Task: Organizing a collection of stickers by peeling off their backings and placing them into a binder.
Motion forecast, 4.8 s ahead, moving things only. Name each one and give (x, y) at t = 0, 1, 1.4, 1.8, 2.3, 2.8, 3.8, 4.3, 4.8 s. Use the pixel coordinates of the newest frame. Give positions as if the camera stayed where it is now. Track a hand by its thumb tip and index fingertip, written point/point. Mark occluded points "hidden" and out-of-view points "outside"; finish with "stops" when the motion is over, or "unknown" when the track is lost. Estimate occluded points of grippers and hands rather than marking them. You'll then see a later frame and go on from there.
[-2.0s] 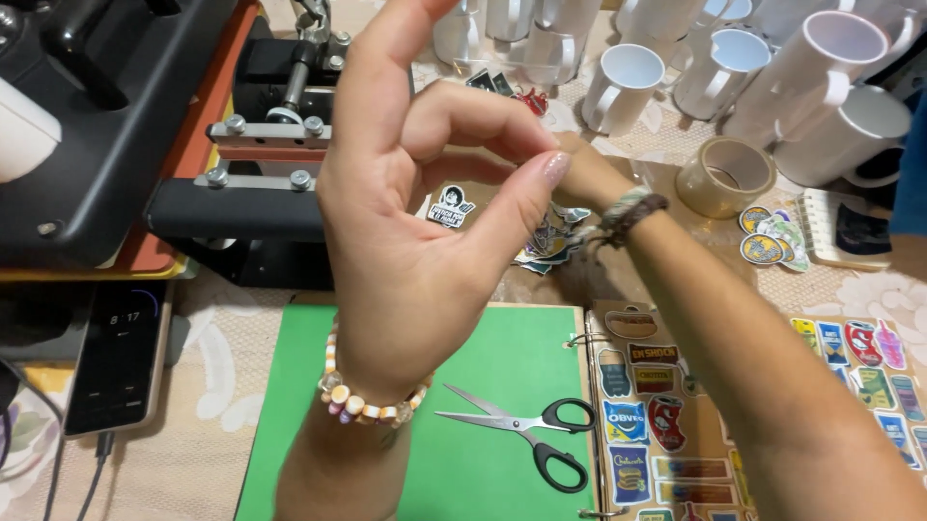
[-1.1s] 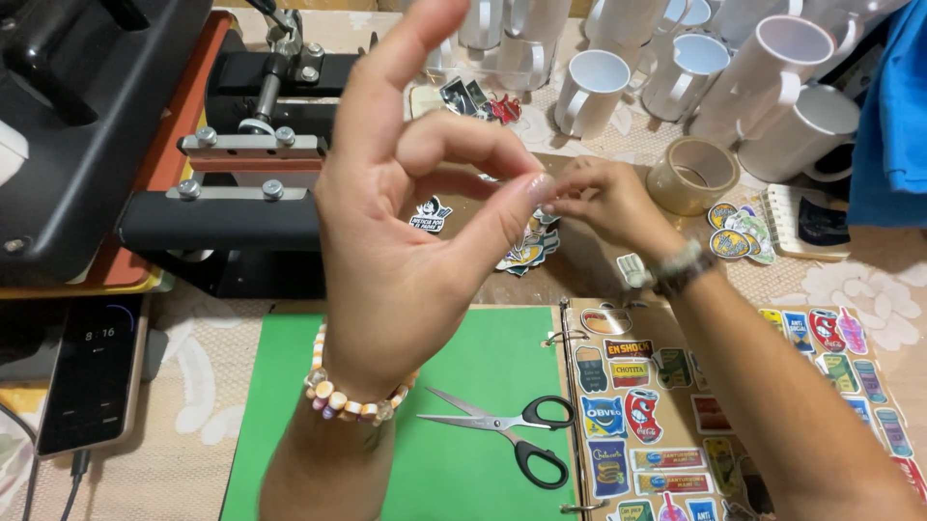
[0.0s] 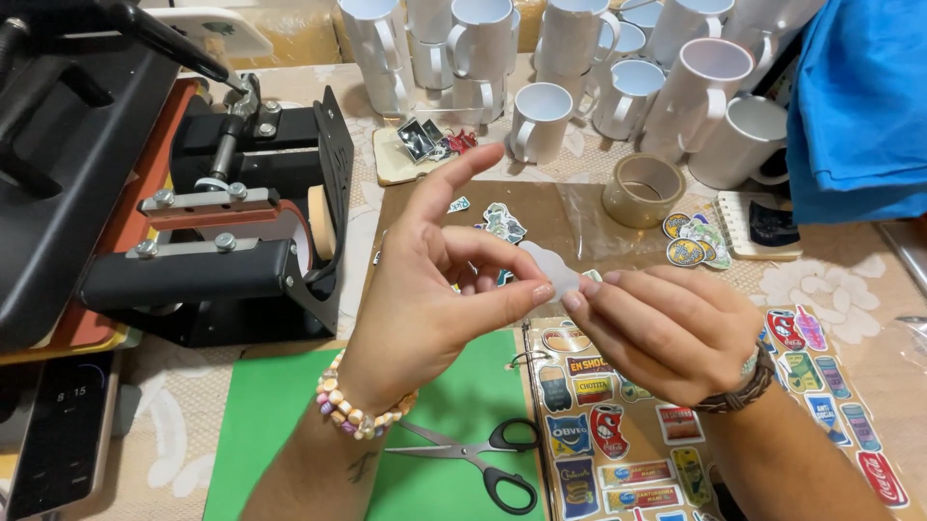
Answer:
purple bunny character sticker: (552, 271) (553, 275) (554, 280) (549, 262) (547, 248) (555, 239) (544, 242) (539, 256) (544, 255)
left hand: (549, 288)/(504, 154) (564, 290)/(503, 149) (556, 282)/(495, 142) (549, 265)/(481, 137) (547, 258)/(478, 134) (552, 261)/(482, 139) (551, 248)/(452, 124) (555, 276)/(453, 126) (528, 242)/(453, 135)
right hand: (575, 298)/(571, 303) (575, 308)/(577, 315) (577, 313)/(575, 317) (590, 272)/(567, 245) (568, 266)/(564, 283) (573, 256)/(567, 266) (563, 264)/(545, 269) (565, 273)/(547, 281) (567, 260)/(549, 257)

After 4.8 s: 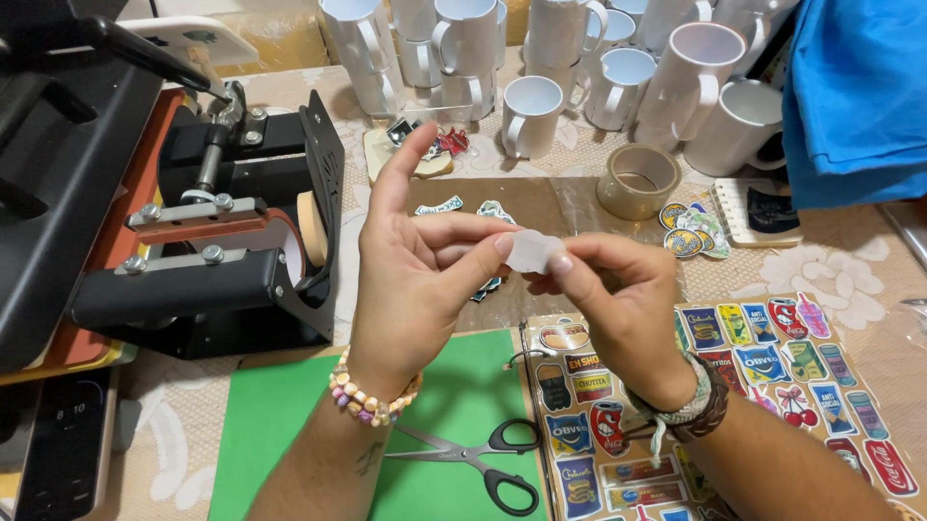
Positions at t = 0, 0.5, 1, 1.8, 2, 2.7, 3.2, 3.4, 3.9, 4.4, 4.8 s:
purple bunny character sticker: (533, 252) (537, 224) (586, 298) (540, 266) stops
pink ice cream cone sticker: hidden hidden hidden hidden hidden hidden hidden hidden (505, 227) (578, 250) (581, 250)
left hand: (510, 241)/(431, 134) (505, 235)/(439, 131) (370, 191)/(339, 146) (440, 220)/(443, 205) (472, 236)/(475, 219) (517, 263)/(520, 258) (479, 250)/(486, 234) (485, 280)/(482, 263) (496, 236)/(506, 218) (568, 263)/(570, 238) (573, 264)/(573, 237)
right hand: (553, 258)/(536, 254) (565, 240)/(563, 225) (588, 339)/(605, 355) (522, 285)/(524, 283) (514, 278)/(511, 274) (526, 251)/(533, 253) (568, 261)/(570, 255) (586, 242)/(584, 239) (587, 245)/(588, 242) (595, 251)/(587, 252) (594, 249)/(588, 249)

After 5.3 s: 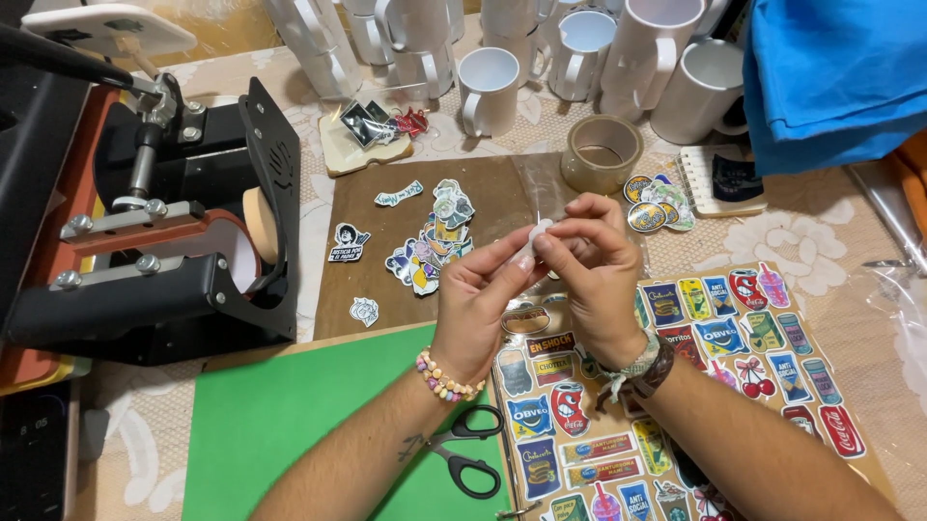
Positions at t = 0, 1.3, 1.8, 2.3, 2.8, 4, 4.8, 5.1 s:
purple bunny character sticker: (503, 255) (503, 255) (503, 255) (503, 255) (503, 255) (503, 255) (501, 245) (503, 235)
pink ice cream cone sticker: (533, 242) hidden (554, 196) (508, 230) (505, 220) (553, 266) hidden hidden
left hand: (531, 259)/(532, 228) (404, 184)/(414, 168) (342, 170)/(356, 152) (309, 164)/(322, 146) (302, 159)/(316, 142) (315, 165)/(329, 146) (304, 161)/(314, 144) (292, 161)/(303, 142)
right hand: (539, 238)/(550, 229) (564, 236)/(567, 233) (570, 222)/(576, 216) (518, 246)/(519, 242) (509, 254)/(509, 244) (558, 255)/(552, 247) (497, 266)/(498, 233) (494, 207)/(493, 186)

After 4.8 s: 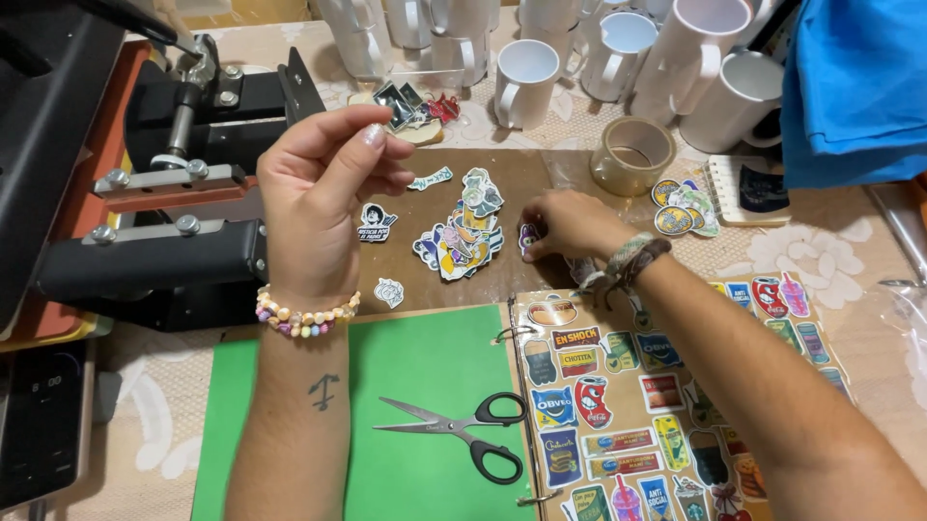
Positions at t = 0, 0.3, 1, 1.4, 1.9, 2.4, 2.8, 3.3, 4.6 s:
purple bunny character sticker: (527, 239) (529, 229) (532, 209) stops
black-handled scissors: (456, 426) (456, 426) (456, 426) (474, 398) (527, 348) (552, 347) (529, 405) (455, 424) (501, 458)
roll of clear packing tape: (633, 155) (633, 155) (633, 155) (633, 155) (633, 155) (633, 155) (633, 155) (633, 155) (729, 181)
left hand: (377, 132)/(386, 117) (368, 130)/(376, 113) (513, 315)/(523, 304) (161, 349)/(150, 327) (166, 325)/(162, 288) (297, 368)/(292, 331) (257, 354)/(218, 329) (340, 351)/(334, 346) (500, 323)/(511, 302)
right hand: (524, 259)/(525, 227) (524, 200)/(525, 179) (510, 430)/(482, 415) (526, 414)/(494, 377) (568, 379)/(548, 333) (595, 380)/(575, 338) (582, 424)/(551, 387) (487, 430)/(465, 418) (715, 250)/(696, 245)

